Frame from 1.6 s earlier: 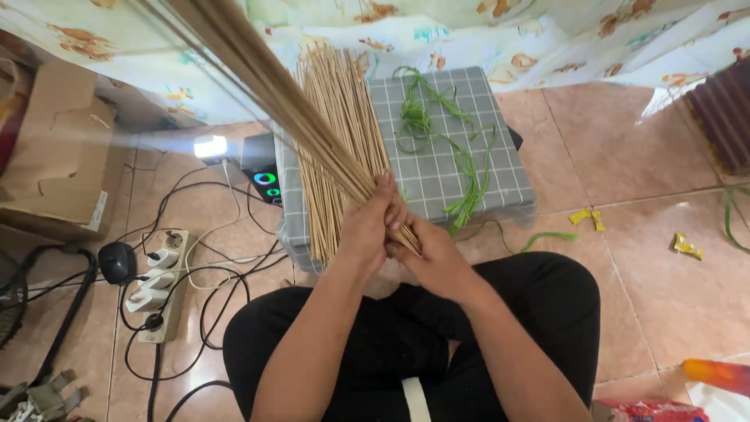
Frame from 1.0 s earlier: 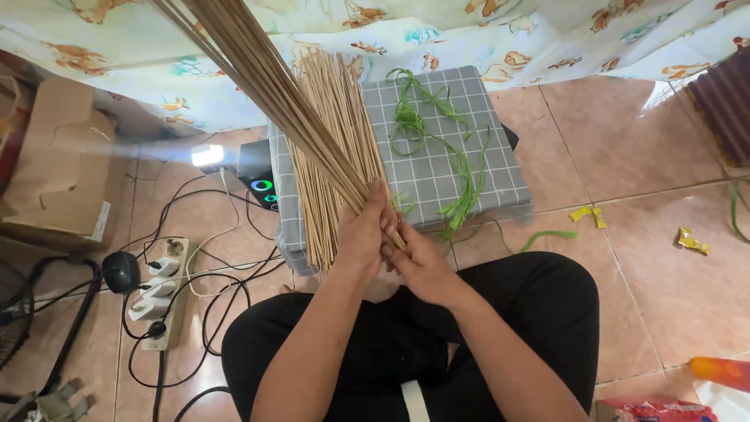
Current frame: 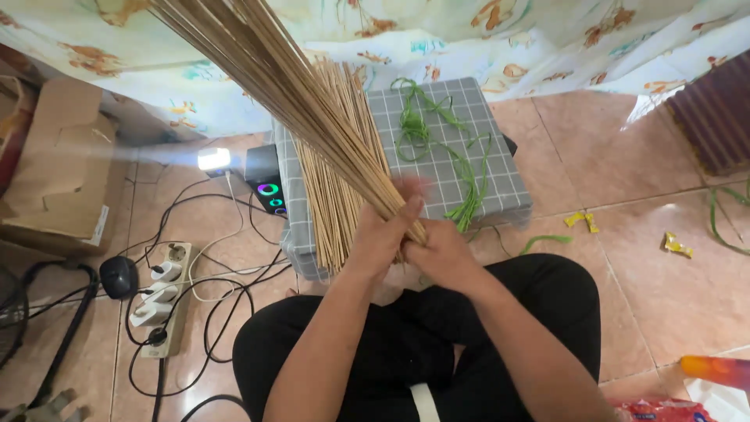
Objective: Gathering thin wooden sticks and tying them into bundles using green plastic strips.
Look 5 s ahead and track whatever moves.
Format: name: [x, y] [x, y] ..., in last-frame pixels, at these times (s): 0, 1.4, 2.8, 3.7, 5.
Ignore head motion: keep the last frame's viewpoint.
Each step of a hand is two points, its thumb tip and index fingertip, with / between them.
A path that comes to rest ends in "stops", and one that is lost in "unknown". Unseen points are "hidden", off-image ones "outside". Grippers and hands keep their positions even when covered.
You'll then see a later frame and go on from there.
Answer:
bundle of thin wooden sticks: [299, 111] [304, 277] [233, 239] [231, 239] [242, 260]
green plastic strip: hidden [443, 214] [468, 252] [450, 260] [443, 238]
left hand: [426, 195]/[418, 186] [425, 273]/[412, 245] [398, 246]/[402, 248] [396, 245]/[399, 253] [401, 233]/[395, 238]
right hand: [404, 251]/[406, 250] [445, 207]/[445, 199] [450, 197]/[445, 193] [469, 232]/[453, 225] [457, 334]/[448, 325]

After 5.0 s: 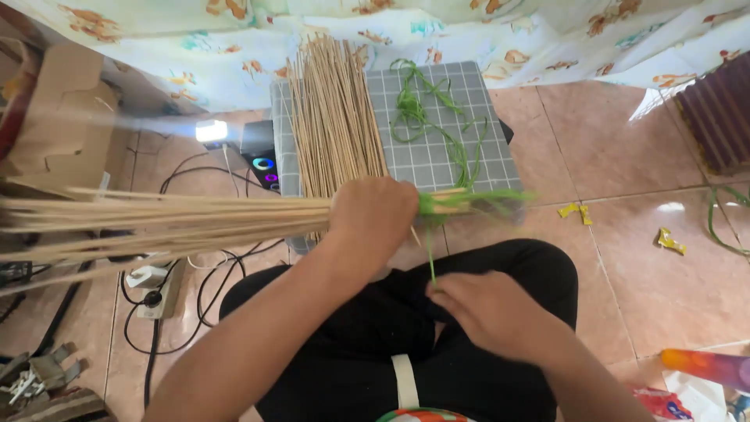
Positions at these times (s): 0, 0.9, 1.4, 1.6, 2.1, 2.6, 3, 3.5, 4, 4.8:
bundle of thin wooden sticks: [234, 218] [276, 238] [310, 245] [322, 317] [401, 292] [408, 275] [409, 280] [411, 283] [405, 286] [400, 284]
green plastic strip: [436, 209] [452, 231] [443, 261] [412, 222] [445, 211] [435, 205] [430, 202] [429, 201] [422, 189] [445, 188]
left hand: [394, 202]/[389, 207] [405, 218]/[410, 227] [436, 280]/[413, 251] [431, 240]/[407, 260] [430, 182]/[456, 229] [437, 170]/[447, 203] [420, 175]/[433, 181] [389, 181]/[403, 197] [419, 184]/[431, 207] [427, 178]/[416, 192]
right hand: [443, 303]/[434, 295] [450, 227]/[435, 222] [449, 225]/[448, 231] [436, 232]/[422, 233] [458, 206]/[459, 229] [448, 197]/[451, 219] [449, 197]/[450, 216] [457, 188]/[453, 206] [425, 210]/[425, 190] [425, 199]/[421, 198]

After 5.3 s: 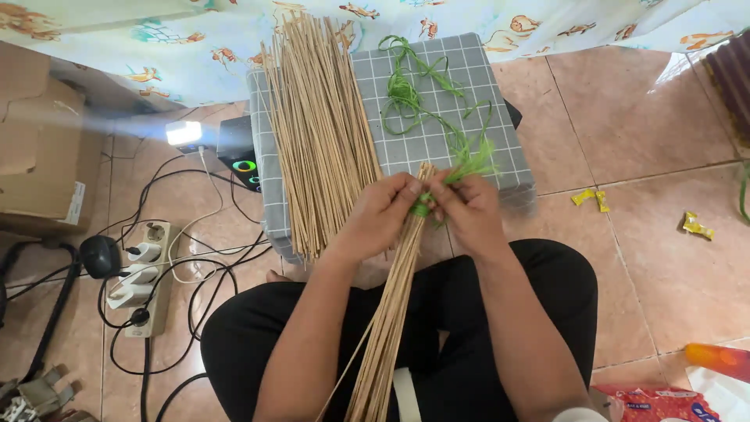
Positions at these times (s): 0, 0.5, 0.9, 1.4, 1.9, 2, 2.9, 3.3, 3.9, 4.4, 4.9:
bundle of thin wooden sticks: [391, 302] [392, 302] [393, 307] [398, 304] [391, 304] [392, 303] [388, 298] [447, 281] [569, 129] [480, 92] [464, 108]
green plastic strip: [424, 204] [432, 189] [449, 178] [432, 197] [423, 191] [424, 194] [415, 197] [570, 151] [603, 268] [476, 207] [480, 191]
left hand: [412, 185]/[425, 201] [419, 199]/[419, 186] [423, 201]/[427, 191] [420, 211]/[432, 212] [419, 204]/[423, 211] [421, 203]/[422, 209] [387, 179]/[387, 198] [354, 176]/[349, 151] [327, 171]/[325, 154] [331, 164]/[331, 157] [282, 180]/[266, 173]
right hand: [435, 183]/[430, 191] [427, 180]/[429, 199] [430, 180]/[436, 199] [441, 198]/[471, 162] [436, 202]/[428, 197] [436, 207]/[431, 211] [454, 205]/[456, 173] [554, 188]/[536, 161] [594, 224]/[609, 189] [482, 166]/[496, 144] [476, 160]/[500, 142]

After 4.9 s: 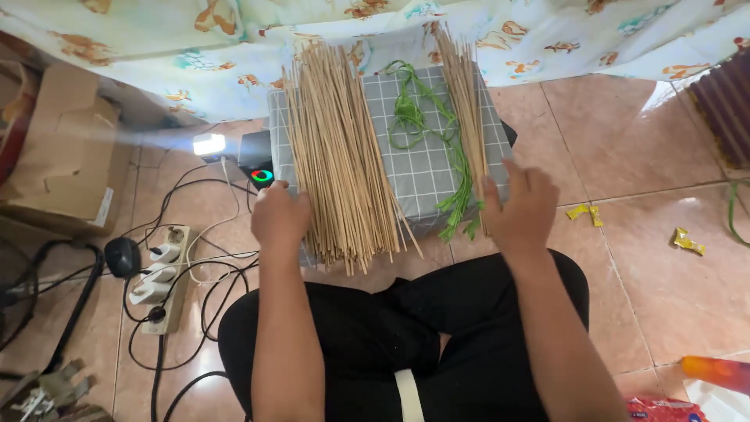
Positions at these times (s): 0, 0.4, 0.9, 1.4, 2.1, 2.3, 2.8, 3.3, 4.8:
left hand: [301, 194]/[287, 189] [311, 185]/[298, 187] [314, 178]/[300, 178] [325, 178]/[309, 184] [320, 172]/[308, 174] [323, 169]/[307, 164] [334, 172]/[323, 171] [324, 169]/[318, 173] [351, 173]/[346, 175]
right hand: [482, 178]/[505, 163] [410, 231]/[416, 210] [397, 230]/[400, 210] [398, 234]/[400, 210] [394, 235]/[401, 211] [397, 232]/[403, 211] [401, 239]/[407, 215] [403, 241]/[411, 217] [409, 249]/[405, 220]

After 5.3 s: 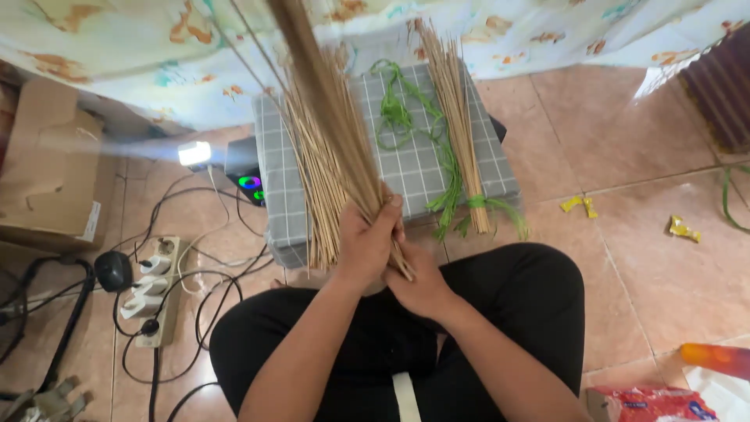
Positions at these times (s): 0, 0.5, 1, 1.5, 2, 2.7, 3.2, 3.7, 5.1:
bundle of thin wooden sticks: [340, 135] [334, 126] [317, 122] [292, 123] [228, 132] [335, 123] [406, 106] [470, 101] [451, 102]
left hand: [397, 196]/[400, 208] [382, 180]/[383, 164] [384, 185]/[384, 195] [361, 174]/[367, 185] [340, 179]/[350, 190] [398, 192]/[405, 225] [343, 187]/[349, 171] [256, 209]/[251, 215] [213, 167]/[202, 162]
right hand: [388, 264]/[373, 259] [384, 251]/[366, 233] [389, 261]/[380, 230] [384, 250]/[383, 224] [399, 226]/[382, 228] [390, 269]/[388, 267] [406, 249]/[394, 239] [423, 222]/[416, 217] [418, 218]/[413, 214]

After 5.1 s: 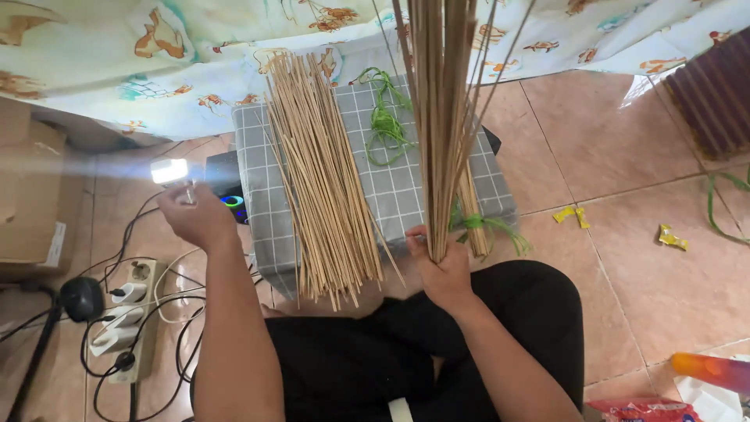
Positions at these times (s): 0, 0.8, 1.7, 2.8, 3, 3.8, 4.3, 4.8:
bundle of thin wooden sticks: [445, 123] [118, 157] [220, 127] [314, 163] [301, 157] [211, 151] [231, 123] [313, 157]
few thin wooden sticks: hidden hidden [384, 175] [380, 212] hidden hidden hidden hidden
left hand: [196, 189]/[184, 184] [256, 184]/[264, 181] [286, 180]/[304, 184] [359, 202]/[381, 216] [369, 200]/[370, 196] [316, 199]/[321, 189] [279, 177]/[279, 178] [380, 212]/[395, 245]
right hand: [413, 241]/[408, 237] [388, 254]/[396, 236] [406, 245]/[409, 221] [434, 284]/[418, 271] [413, 278]/[392, 270] [420, 245]/[395, 222] [447, 225]/[440, 220] [377, 293]/[387, 231]

